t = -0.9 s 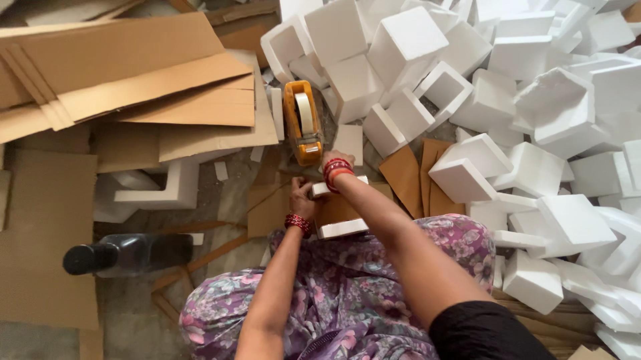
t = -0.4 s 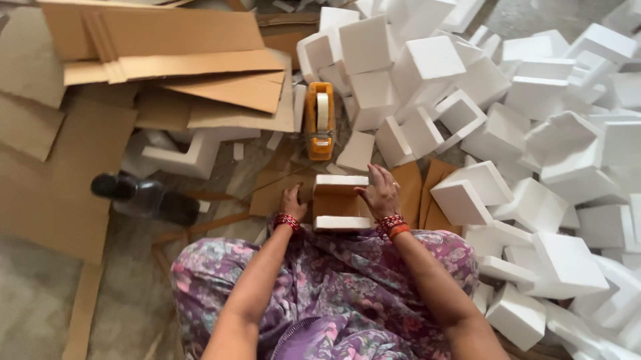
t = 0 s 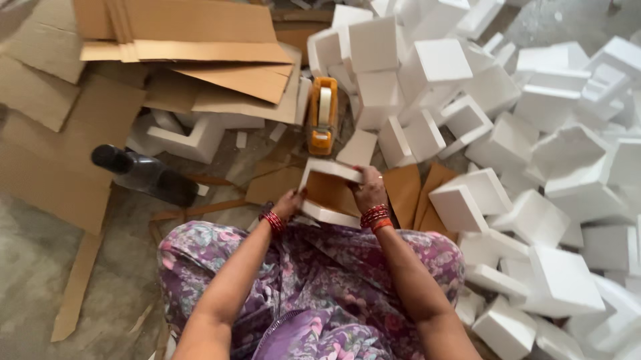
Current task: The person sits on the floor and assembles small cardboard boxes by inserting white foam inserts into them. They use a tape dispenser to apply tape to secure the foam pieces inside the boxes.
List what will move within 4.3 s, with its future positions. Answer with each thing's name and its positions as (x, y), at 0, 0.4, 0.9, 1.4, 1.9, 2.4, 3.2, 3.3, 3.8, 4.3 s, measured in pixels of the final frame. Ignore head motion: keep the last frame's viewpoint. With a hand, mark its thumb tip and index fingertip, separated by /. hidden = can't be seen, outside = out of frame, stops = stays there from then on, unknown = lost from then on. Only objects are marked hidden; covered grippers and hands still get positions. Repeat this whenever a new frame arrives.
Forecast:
white foam insert with cardboard: (332, 193) (313, 184) (320, 181) (314, 180) (323, 186) (324, 187) (325, 197) (322, 200) (320, 216) (316, 209)
left hand: (307, 191)/(307, 188) (296, 174)/(299, 158) (306, 168)/(308, 152) (304, 166)/(309, 154) (307, 170)/(312, 157) (308, 170)/(312, 157) (311, 184)/(311, 169) (311, 185)/(310, 170) (312, 210)/(312, 199) (307, 216)/(306, 208)
right hand: (345, 180)/(353, 166) (344, 179)/(351, 161) (324, 124)/(326, 132) (324, 175)/(328, 166) (316, 188)/(319, 179) (307, 204)/(305, 201) (319, 146)/(322, 151) (322, 153)/(325, 154) (321, 183)/(329, 185) (313, 186)/(328, 164)

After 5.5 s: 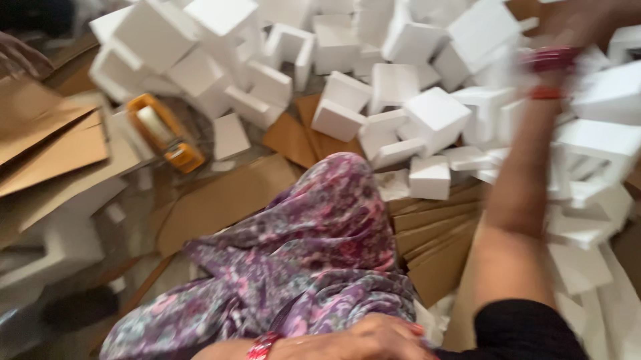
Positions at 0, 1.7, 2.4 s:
left hand: outside outside/(345, 354) (189, 206)/(176, 193)
right hand: (437, 49)/(446, 33) (251, 221)/(256, 222) (320, 131)/(328, 90)

